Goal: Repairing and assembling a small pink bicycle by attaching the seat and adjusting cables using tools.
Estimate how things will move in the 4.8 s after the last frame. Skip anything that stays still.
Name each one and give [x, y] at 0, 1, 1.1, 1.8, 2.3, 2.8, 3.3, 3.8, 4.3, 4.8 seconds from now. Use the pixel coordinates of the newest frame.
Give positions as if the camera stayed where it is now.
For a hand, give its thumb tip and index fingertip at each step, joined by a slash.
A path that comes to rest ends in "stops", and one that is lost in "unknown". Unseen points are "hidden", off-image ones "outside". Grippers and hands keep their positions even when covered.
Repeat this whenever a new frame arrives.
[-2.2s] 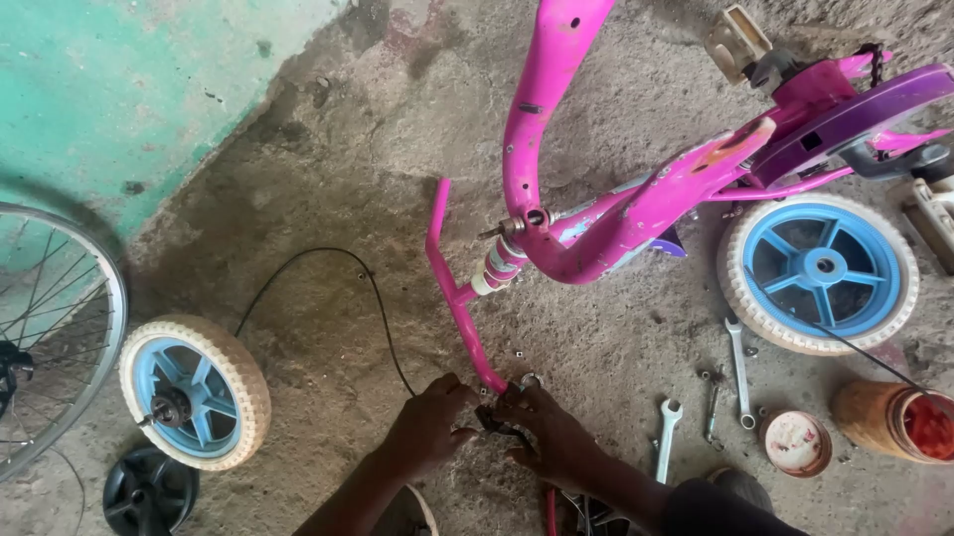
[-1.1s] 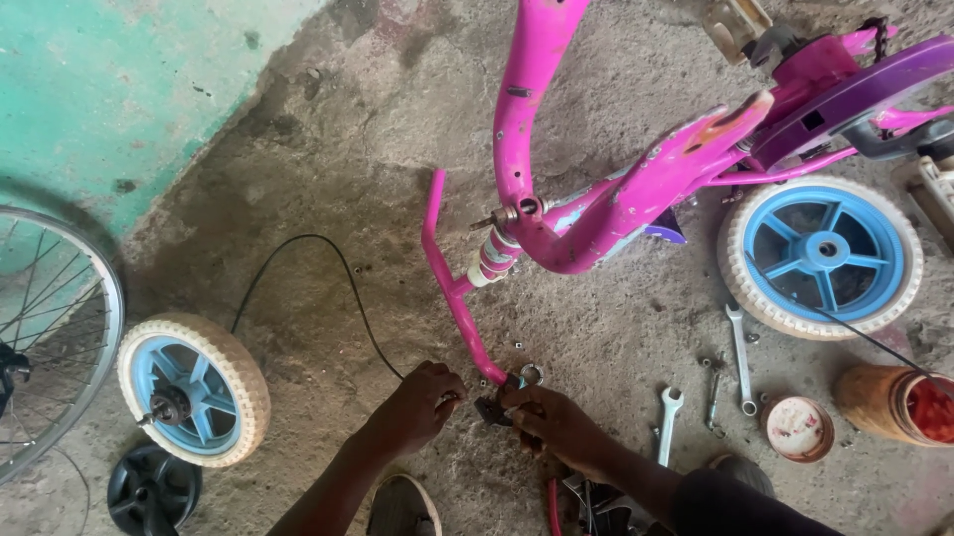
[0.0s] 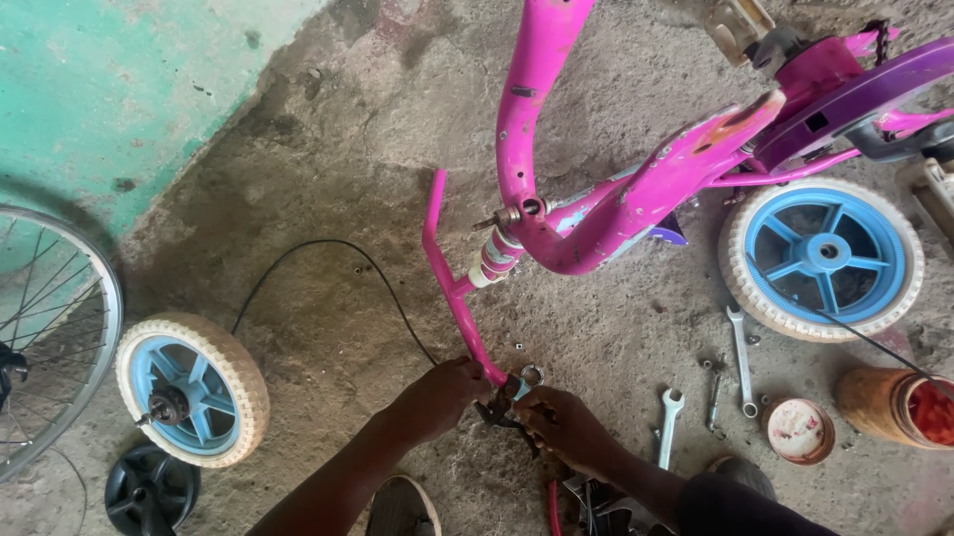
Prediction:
black brake cable with inner wire: [343, 243] [368, 247] [366, 243] [357, 235] [347, 235] [347, 236] [338, 241] [344, 245] stops
left hand: [463, 398]/[490, 393] [487, 401]/[496, 404] [484, 398]/[493, 398] [464, 383]/[473, 377] [437, 389]/[469, 376] [462, 395]/[464, 394] [460, 397]/[465, 394] [466, 392]/[468, 398] stops
right hand: [523, 418]/[520, 418] [528, 418]/[524, 421] [529, 416]/[524, 419] [522, 432]/[488, 406] [510, 438]/[489, 408] [519, 437]/[485, 406] [526, 447]/[489, 411] [517, 449]/[490, 412] [528, 448]/[506, 402] [535, 443]/[541, 394]

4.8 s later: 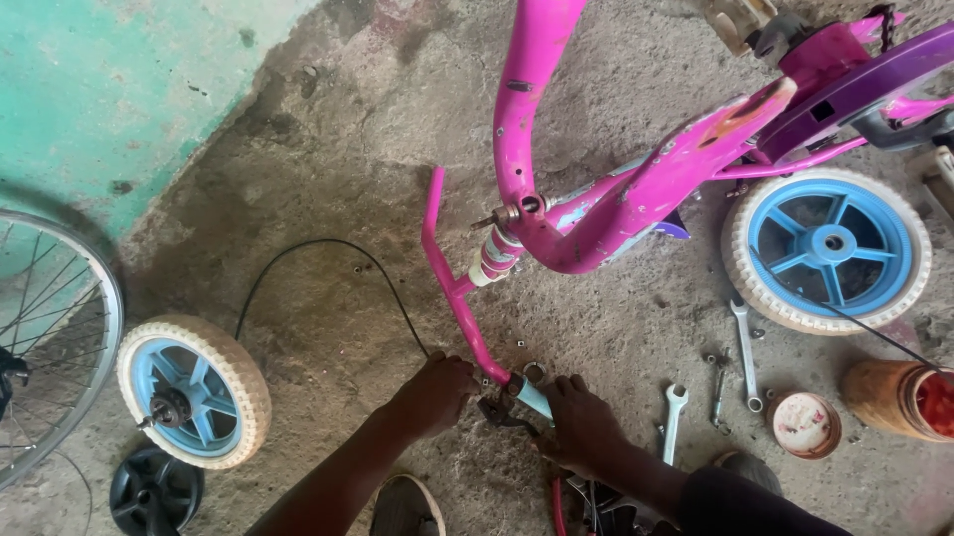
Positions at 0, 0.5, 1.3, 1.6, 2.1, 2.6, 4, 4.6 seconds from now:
left hand: [468, 397]/[475, 399] [462, 393]/[468, 400] [457, 389]/[472, 375] [450, 390]/[479, 373] [456, 392]/[477, 378] [462, 383]/[461, 399] [409, 339]/[410, 329] [272, 343]/[230, 339]
right hand: [537, 442]/[543, 393] [541, 440]/[546, 391] [535, 446]/[538, 419] [535, 447]/[540, 420] [536, 447]/[541, 420] [537, 446]/[541, 420] [532, 457]/[529, 381] [536, 446]/[534, 400]

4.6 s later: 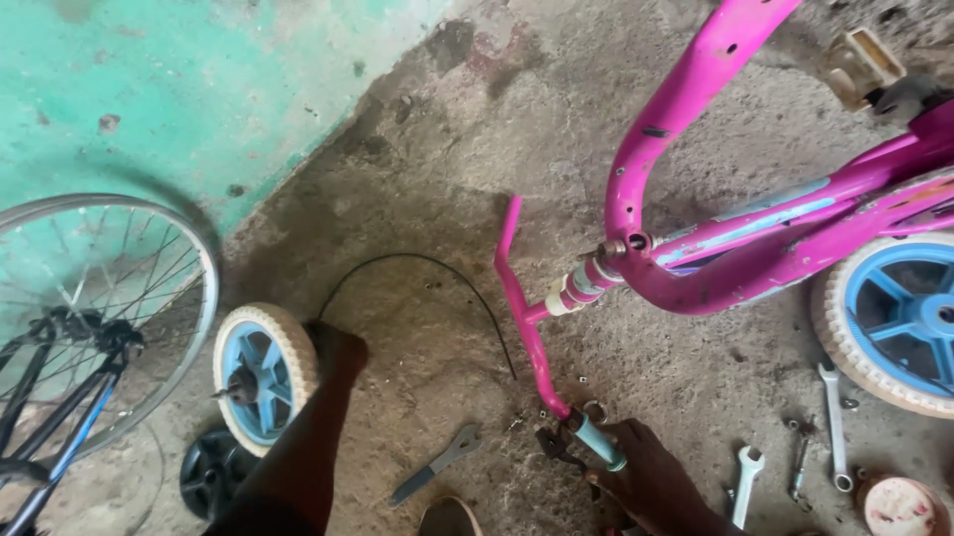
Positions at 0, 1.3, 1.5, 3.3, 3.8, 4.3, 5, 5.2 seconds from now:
black brake cable with inner wire: [417, 256] [423, 290] [418, 293] [401, 382] [408, 380] [416, 377] [443, 370] [445, 361]
left hand: [347, 340]/[312, 331] [442, 420]/[447, 410] [405, 408]/[411, 397] outside/[504, 517] unknown
right hand: [597, 483]/[599, 435] [530, 533]/outside outside unknown

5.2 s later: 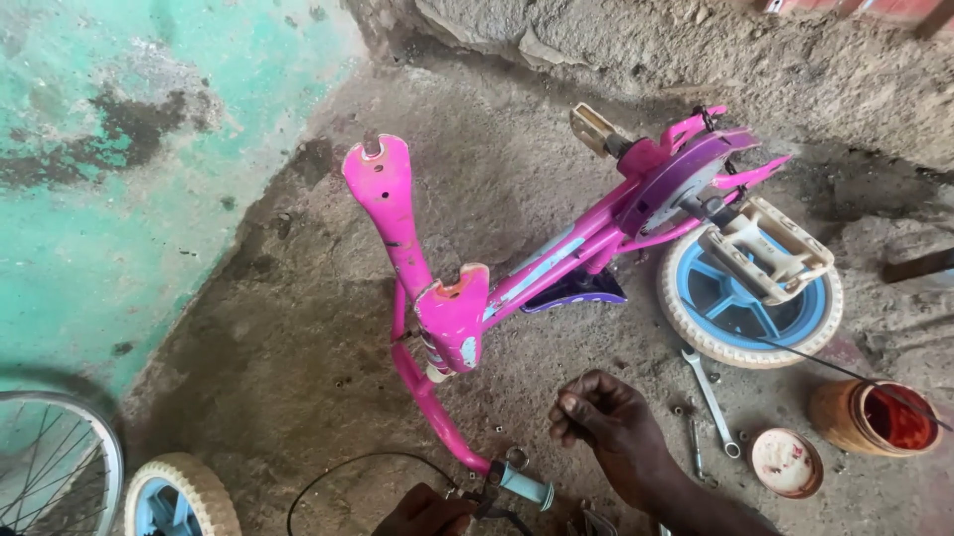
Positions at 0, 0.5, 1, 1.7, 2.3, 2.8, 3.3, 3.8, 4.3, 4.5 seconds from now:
black brake cable with inner wire: [328, 471] [322, 480] [309, 485] [312, 470] [275, 404] [276, 402] [283, 403] [300, 397] [328, 354] [388, 412]
left hand: [465, 528]/[472, 510] [438, 506]/[442, 501] [447, 501]/[448, 479] [335, 372]/[344, 356] [400, 316]/[411, 306] [400, 325]/[416, 309] [414, 332]/[423, 319] [418, 337]/[450, 314] [424, 342]/[435, 331] [407, 338]/[414, 322]
right hand: [568, 403]/[566, 405] [564, 379]/[558, 386] [545, 393]/[541, 394] [584, 361]/[570, 370] [574, 364]/[565, 376] [576, 362]/[565, 375] [576, 360]/[566, 375] [529, 314]/[521, 324] [565, 284]/[577, 295] [615, 276]/[631, 283]

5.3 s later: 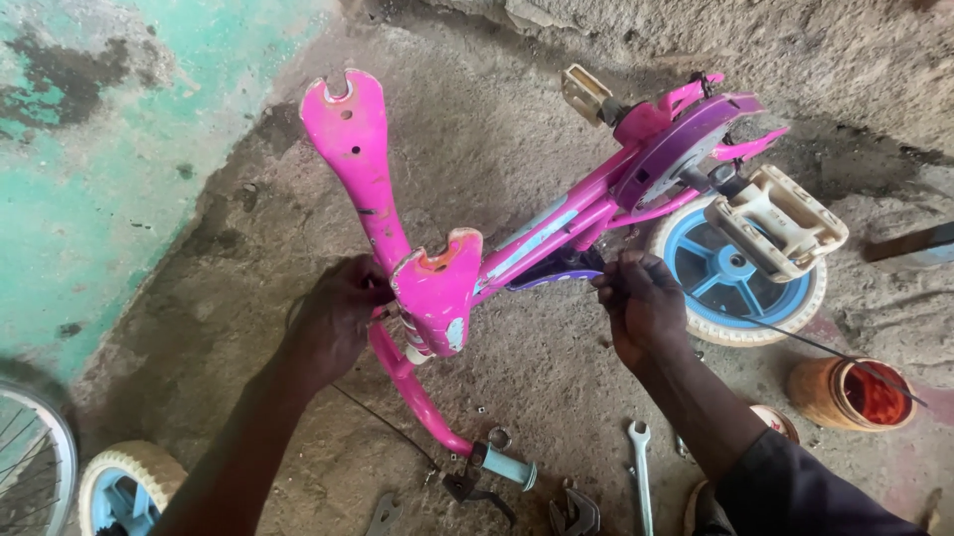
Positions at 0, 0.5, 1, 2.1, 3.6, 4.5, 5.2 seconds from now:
black brake cable with inner wire: [343, 392] [351, 378] [358, 389] [373, 398] [374, 405] [331, 443] [350, 410]
left hand: [393, 297]/[385, 297] [398, 289]/[378, 305] [388, 313]/[397, 312] [393, 323]/[403, 300] [394, 325]/[386, 315] [329, 376]/[353, 343] [401, 313]/[414, 311]
right hand: [628, 256]/[634, 258] [630, 254]/[632, 256] [581, 263]/[586, 263] [565, 251]/[564, 255] [585, 241]/[590, 233] [604, 237]/[605, 241] [623, 245]/[627, 241]

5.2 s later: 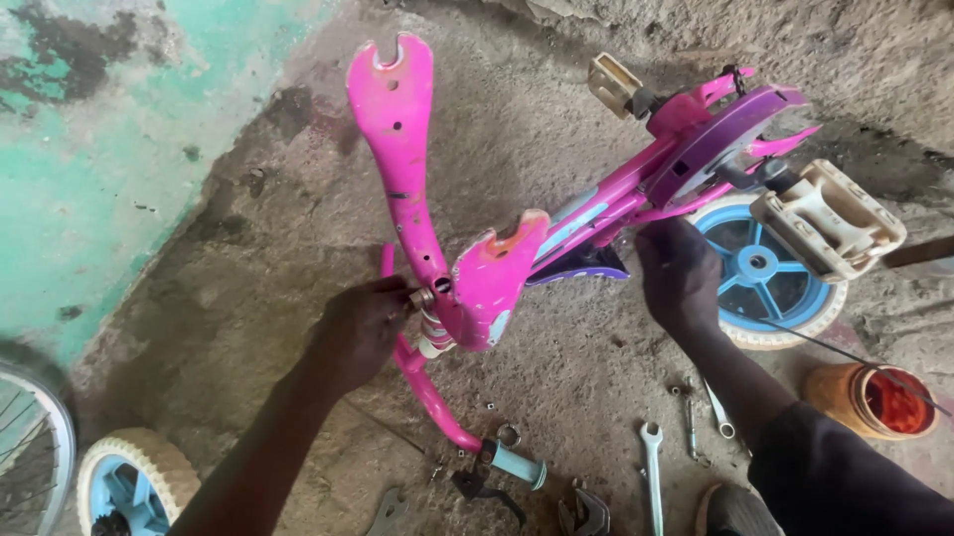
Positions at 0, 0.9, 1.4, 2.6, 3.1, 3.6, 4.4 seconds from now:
black brake cable with inner wire: [355, 406] [381, 415] [378, 407] [410, 403] [405, 397] [402, 402] [393, 405]
left hand: [409, 308]/[422, 306] [407, 318]/[424, 306] [380, 328]/[387, 316] [421, 310]/[437, 301] [418, 313]/[430, 301] [427, 309]/[440, 309] [405, 311]/[417, 299]
right hand: [637, 242]/[642, 238] [720, 267]/[722, 268] [721, 288]/[717, 290] [700, 327]/[703, 329] [700, 326]/[701, 330] [711, 318]/[711, 319] [696, 322]/[692, 321]

